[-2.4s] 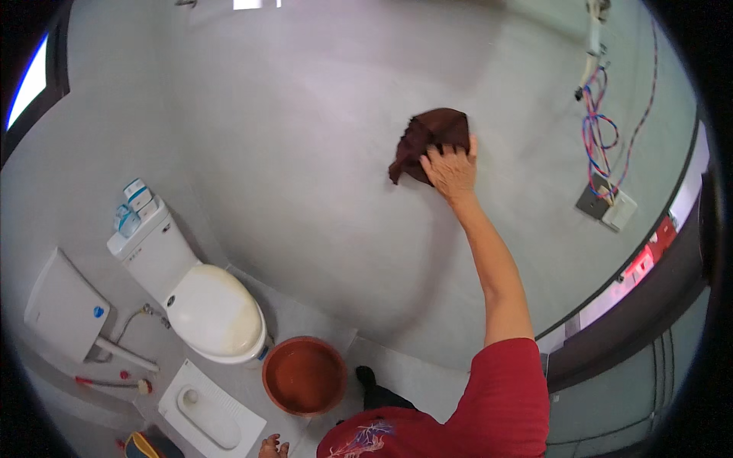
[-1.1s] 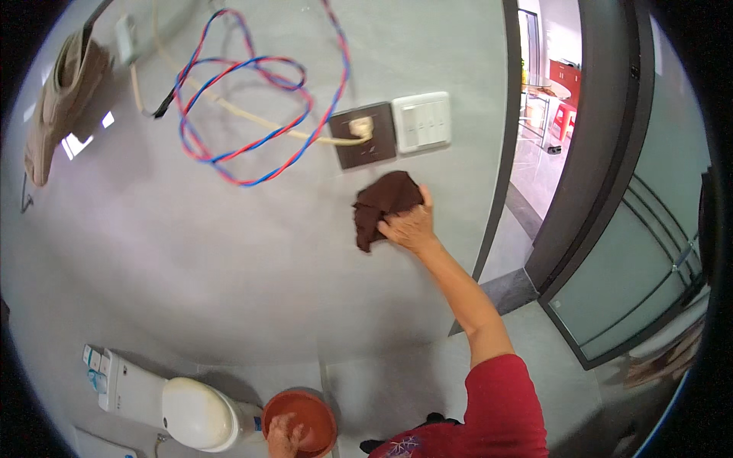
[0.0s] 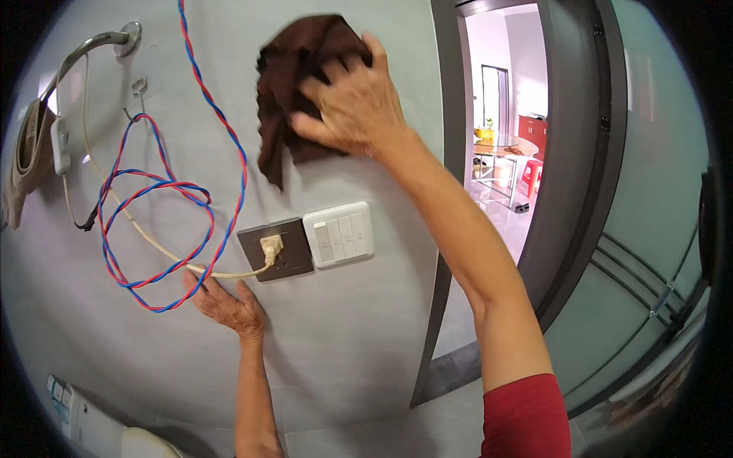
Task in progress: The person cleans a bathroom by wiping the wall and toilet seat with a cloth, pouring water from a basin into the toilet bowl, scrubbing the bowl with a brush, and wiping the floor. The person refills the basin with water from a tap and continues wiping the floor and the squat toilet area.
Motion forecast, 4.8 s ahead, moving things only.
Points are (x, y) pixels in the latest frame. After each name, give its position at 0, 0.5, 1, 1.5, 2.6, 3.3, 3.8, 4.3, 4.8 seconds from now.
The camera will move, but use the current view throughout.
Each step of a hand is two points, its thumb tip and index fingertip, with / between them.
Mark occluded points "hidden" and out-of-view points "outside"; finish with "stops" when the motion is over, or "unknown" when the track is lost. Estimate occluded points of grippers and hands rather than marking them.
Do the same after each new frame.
dark brown cloth: (307, 86) (421, 139) (421, 314) (359, 308) (398, 352) (385, 357) (343, 393) (377, 312) (188, 295)
left hand: (240, 280)/(200, 269) (236, 281)/(196, 269) (233, 277)/(194, 265) (256, 277)/(200, 265) (254, 276)/(201, 260) (258, 278)/(207, 266) (256, 280)/(208, 266) (259, 292)/(216, 266) (137, 299)/(109, 293)
right hand: (302, 114)/(314, 85) (400, 150)/(407, 115) (402, 318)/(422, 299) (328, 313)/(342, 286) (374, 340)/(393, 345) (369, 348)/(396, 352) (358, 390)/(348, 389) (328, 312)/(353, 301) (184, 306)/(176, 285)

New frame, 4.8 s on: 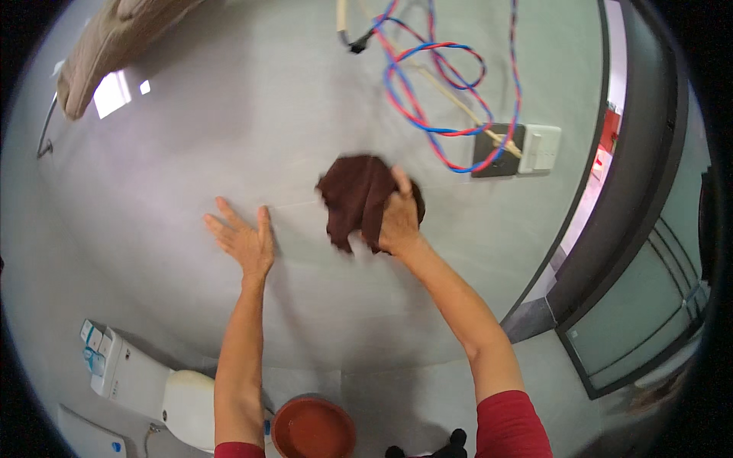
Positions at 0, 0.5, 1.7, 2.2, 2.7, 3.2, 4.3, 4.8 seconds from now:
dark brown cloth: (364, 198) (311, 211) (317, 344) (259, 385) (217, 402) (198, 388) (179, 377) (216, 408)
left hand: (264, 208)/(217, 203) (275, 210)/(224, 198) outside outside (284, 453)/(288, 454) (208, 435)/(195, 441) (203, 433)/(193, 440) (199, 436)/(194, 443)
right hand: (355, 211)/(349, 186) (306, 231)/(289, 208) (336, 336)/(330, 341) (254, 378)/(257, 377) (234, 422)/(216, 409) (204, 401)/(193, 386) (182, 382)/(180, 369) (233, 425)/(216, 413)

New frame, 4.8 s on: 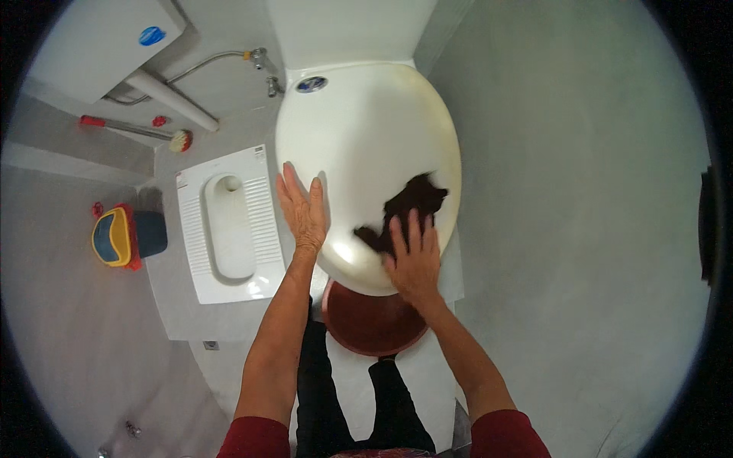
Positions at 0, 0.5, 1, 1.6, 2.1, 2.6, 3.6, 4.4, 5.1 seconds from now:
dark brown cloth: (408, 211) (295, 156) (335, 252) (436, 257) (457, 277) (597, 243) (439, 228) (444, 206) (335, 253)
white toilet lid with seat: (369, 172) (369, 172) (369, 172) (367, 169) (377, 175) (409, 110) outside stops
left hand: (316, 183)/(287, 169) (283, 263)/(294, 267) (281, 283)/(284, 284) (358, 270)/(346, 265) (358, 266)/(354, 265) (408, 191)/(324, 121) outside (280, 306)/(275, 299) (333, 365)/(321, 351)
right hand: (387, 252)/(399, 217) (293, 199)/(286, 177) (350, 278)/(339, 270) (447, 266)/(448, 246) (466, 271)/(456, 260) (611, 259)/(607, 217) (429, 239)/(441, 222) (429, 222)/(453, 194) (326, 277)/(322, 270)

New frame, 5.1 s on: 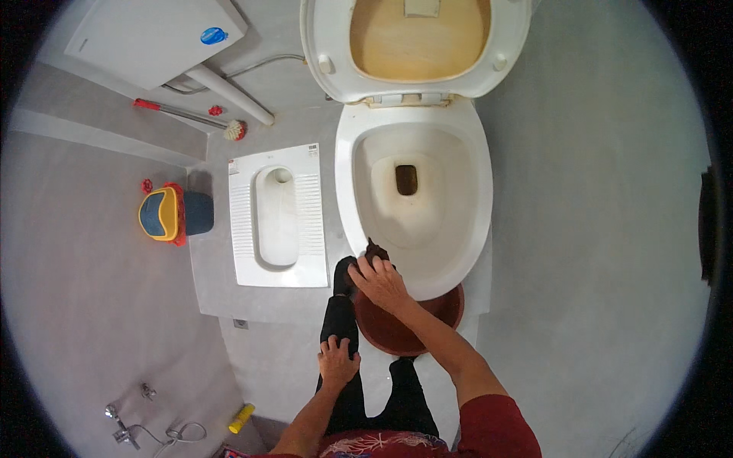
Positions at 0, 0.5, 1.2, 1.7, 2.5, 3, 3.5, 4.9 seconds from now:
dark brown cloth: (374, 254) (342, 141) (407, 115) (388, 118) (433, 277) (472, 354) (468, 354) hidden
red-orange plastic basin: (410, 321) (410, 321) (410, 321) (410, 321) (410, 321) (410, 321) (410, 321) (389, 336)
left hand: (356, 356)/(348, 342) (345, 334)/(336, 321) (345, 331)/(336, 318) (343, 335)/(334, 322) (360, 370)/(351, 356) (351, 362)/(345, 352) (359, 352)/(354, 345) (339, 330)/(335, 330)
right hand: (363, 276)/(360, 268) (329, 163)/(328, 150) (417, 123)/(417, 109) (372, 129)/(383, 118) (431, 299)/(423, 292) (470, 346)/(476, 344) (470, 347)/(473, 341) (437, 347)/(439, 341)

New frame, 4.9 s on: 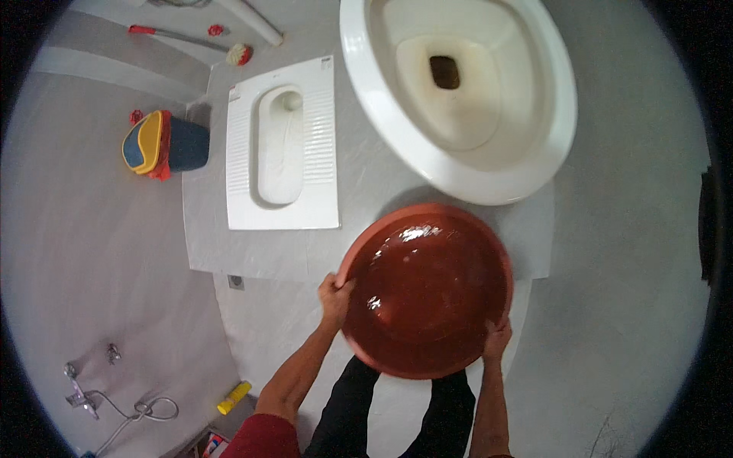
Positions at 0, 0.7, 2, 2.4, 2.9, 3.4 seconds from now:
dark brown cloth: hidden hidden (438, 270) (425, 267) (437, 272) (431, 345)
red-orange plastic basin: (424, 291) (201, 396) (350, 22) (395, 28) (307, 43) (285, 322)
left hand: (348, 284)/(343, 286) (109, 288)/(106, 274) outside outside outside (198, 315)/(204, 310)
right hand: (488, 315)/(490, 308) (442, 374)/(472, 331) (446, 188)/(425, 187) (443, 194)/(404, 188) (430, 193)/(414, 182) (406, 304)/(429, 286)

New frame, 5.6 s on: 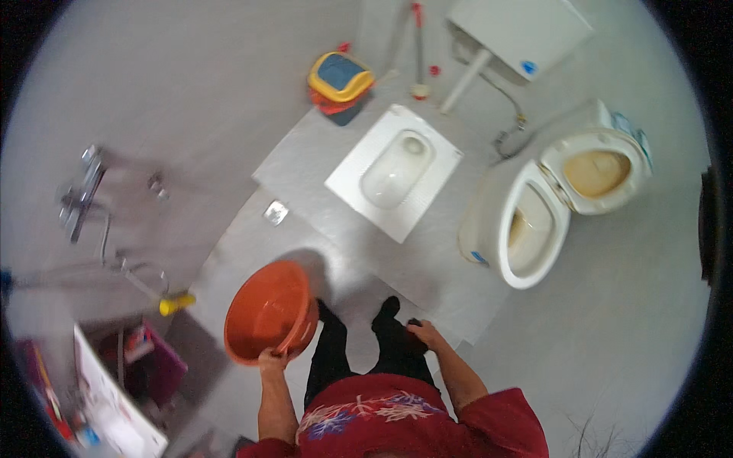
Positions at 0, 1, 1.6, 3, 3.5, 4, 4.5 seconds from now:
dark brown cloth: (415, 332) (360, 310) (362, 307) (365, 318) (375, 312) (375, 320) (380, 339)
red-orange plastic basin: (270, 313) (241, 299) (242, 270) (254, 245) stops
left hand: (287, 348)/(281, 350) (254, 322)/(256, 325) (264, 298)/(263, 297) (174, 200)/(165, 210) (167, 200)/(160, 207) (171, 189)/(167, 202) (244, 322)/(244, 335)
right hand: (413, 327)/(415, 332) (355, 316)/(363, 310) (359, 313)/(365, 307) (361, 323)/(369, 318) (369, 314)/(377, 315) (371, 322)/(378, 322) (374, 342)/(380, 341)

